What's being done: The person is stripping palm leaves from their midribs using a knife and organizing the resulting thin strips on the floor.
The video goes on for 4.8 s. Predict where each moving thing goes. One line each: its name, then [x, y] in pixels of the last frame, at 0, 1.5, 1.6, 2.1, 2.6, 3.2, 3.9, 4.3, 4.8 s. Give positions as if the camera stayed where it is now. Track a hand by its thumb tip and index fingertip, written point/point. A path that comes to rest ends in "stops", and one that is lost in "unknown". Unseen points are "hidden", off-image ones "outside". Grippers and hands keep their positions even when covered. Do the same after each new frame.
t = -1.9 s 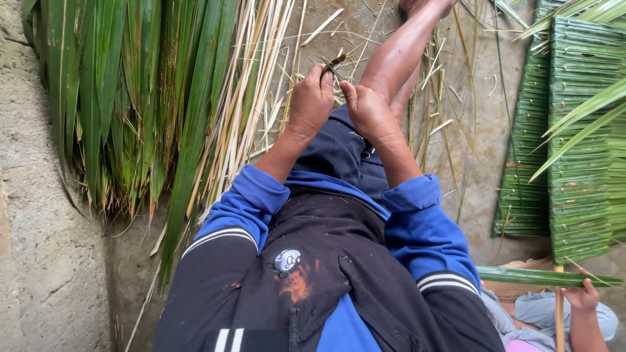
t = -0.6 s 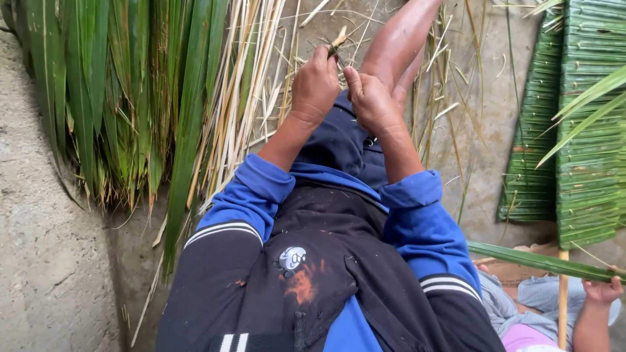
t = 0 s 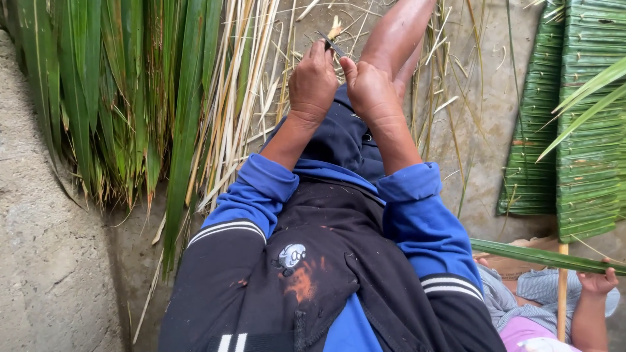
small dark knife: [335, 50] [346, 59] [346, 60] [336, 44] [351, 57] [341, 58] [348, 78] [335, 63] [331, 57]
long green palm stalk: [326, 47] [337, 52] [338, 52] [333, 47] [332, 53] [335, 55] [307, 112] [305, 120] [298, 118]
left hand: [327, 53]/[325, 48] [338, 60]/[336, 52] [338, 59]/[333, 51] [335, 54]/[328, 56] [332, 62]/[324, 54] [339, 65]/[330, 60] [331, 61]/[334, 80] [334, 70]/[337, 85] [327, 65]/[338, 70]
right hand: [346, 59]/[354, 84] [355, 68]/[353, 95] [354, 70]/[357, 95] [346, 58]/[349, 82] [357, 68]/[359, 94] [349, 66]/[357, 89] [357, 72]/[363, 98] [349, 71]/[361, 86] [337, 62]/[350, 75]

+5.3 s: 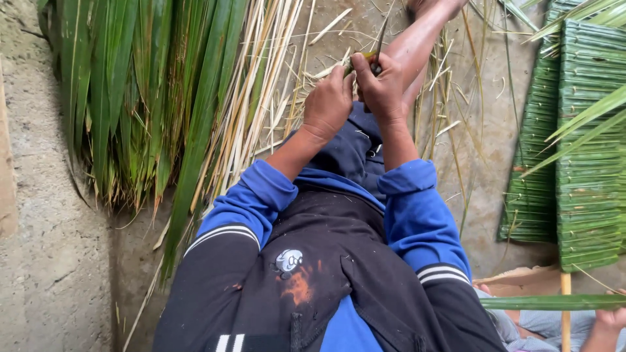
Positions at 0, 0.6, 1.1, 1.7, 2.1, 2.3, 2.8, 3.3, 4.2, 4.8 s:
small dark knife: [379, 49] [396, 55] [390, 81] [403, 81] [410, 68] [401, 66] [381, 55] [383, 51] [382, 56] [385, 58]
long green palm stalk: [348, 70] [342, 77] [311, 68] [289, 100] [327, 126] [323, 120] [315, 130] [325, 128] [329, 130] [329, 136]
left hand: [351, 78]/[344, 76] [350, 81]/[353, 58] [310, 78]/[310, 57] [311, 35]/[337, 34] [362, 83]/[373, 64] [342, 88]/[356, 57] [342, 92]/[346, 61] [342, 93]/[353, 68] [346, 109]/[358, 80] [350, 108]/[357, 80]
right hand: [356, 58]/[359, 70] [377, 55]/[381, 53] [389, 87]/[381, 98] [393, 88]/[387, 98] [398, 76]/[390, 87] [377, 78]/[383, 89] [346, 69]/[362, 76] [341, 70]/[363, 72] [348, 82]/[365, 75] [352, 70]/[366, 82]

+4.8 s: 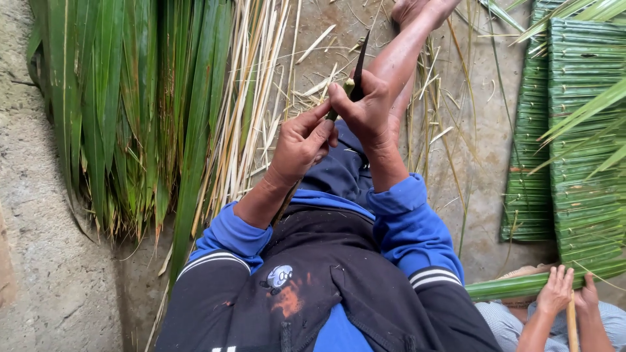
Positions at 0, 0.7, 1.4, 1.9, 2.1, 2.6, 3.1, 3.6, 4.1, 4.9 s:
small dark knife: [359, 72] [362, 77] [373, 85] [371, 85] [368, 87] [369, 91] [375, 99] [368, 87] [364, 62] [395, 70]
long green palm stalk: [313, 150] [319, 153] [325, 159] [328, 160] [328, 159] [328, 162] [333, 167] [323, 162] [323, 146] [358, 129]
left hand: [330, 121]/[334, 95] [334, 122]/[339, 100] [341, 133]/[347, 109] [342, 132]/[343, 114] [340, 132]/[338, 118] [344, 133]/[342, 120] [351, 140]/[350, 127] [346, 122]/[346, 117] [316, 141]/[326, 169] [364, 107]/[367, 138]
right hand: [329, 86]/[344, 96] [336, 88]/[354, 99] [347, 99]/[363, 109] [349, 100]/[368, 105] [346, 101]/[376, 106] [346, 112]/[384, 109] [353, 116]/[382, 124] [335, 126]/[359, 113] [340, 86]/[365, 89] [405, 62]/[379, 85]

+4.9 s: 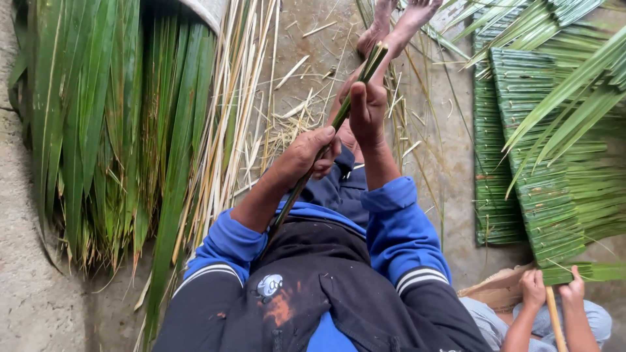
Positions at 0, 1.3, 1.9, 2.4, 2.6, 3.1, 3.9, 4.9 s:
small dark knife: [354, 91] hidden [375, 98] [367, 109] [359, 97] [370, 101] [364, 98] [411, 64]
long green palm stalk: [326, 145] [333, 139] [340, 143] [340, 144] [331, 144] [335, 144] [333, 136] [363, 141]
left hand: [329, 125]/[335, 152] [327, 134]/[338, 152] [325, 157]/[318, 181] [326, 150]/[321, 175] [323, 137]/[321, 165] [320, 154]/[333, 177] [324, 142]/[322, 161] [314, 184]/[311, 201]
right hand: [361, 84]/[343, 105] [361, 109]/[341, 125] [396, 59]/[372, 86] [381, 79]/[362, 103] [374, 96]/[354, 111] [400, 76]/[368, 97] [383, 68]/[359, 89] [469, 45]/[416, 59]

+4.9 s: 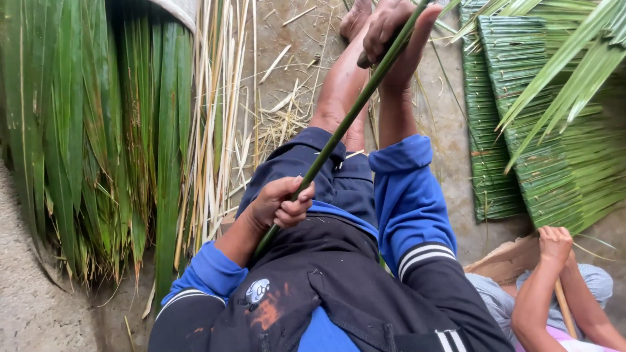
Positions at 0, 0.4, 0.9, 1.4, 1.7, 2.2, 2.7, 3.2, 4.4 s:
small dark knife: [383, 45] [423, 36] [435, 43] [371, 59] [363, 71] [377, 45] [379, 55] [342, 68] [348, 111]
long green palm stalk: [342, 130] [365, 131] [373, 130] [335, 128] [319, 128] stops
left hand: [299, 180]/[296, 197] [316, 186]/[319, 200] [323, 184]/[325, 200] [320, 158]/[335, 164] [299, 156]/[307, 166] [310, 151]/[312, 167] [311, 152]/[308, 168] [306, 148]/[303, 162] [380, 41]/[376, 34]
right hand: [440, 19]/[389, 39] [466, 57]/[396, 53] [472, 64]/[397, 60] [399, 36]/[362, 61] [368, 44]/[354, 47] [378, 49]/[374, 64] [382, 47]/[377, 65] [340, 92]/[345, 101] [344, 96]/[337, 97]

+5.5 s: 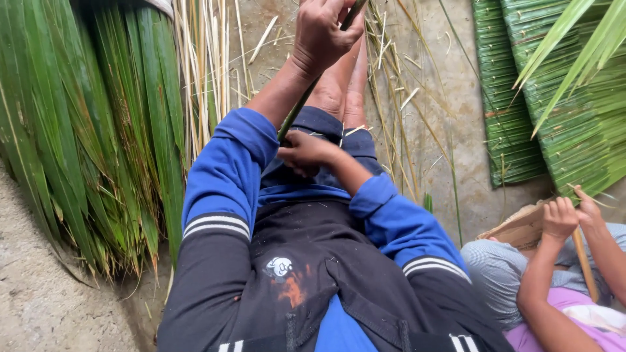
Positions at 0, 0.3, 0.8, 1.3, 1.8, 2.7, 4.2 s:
small dark knife: hidden hidden [372, 9] [366, 22] [359, 32] [394, 4] hidden
long green palm stalk: [303, 101] [309, 91] [308, 107] [332, 118] [334, 118] [355, 114] [343, 106]
right hand: [279, 150]/[282, 152] [300, 109]/[300, 110] [352, 19]/[357, 15] outside [398, 11]/[358, 16] outside outside

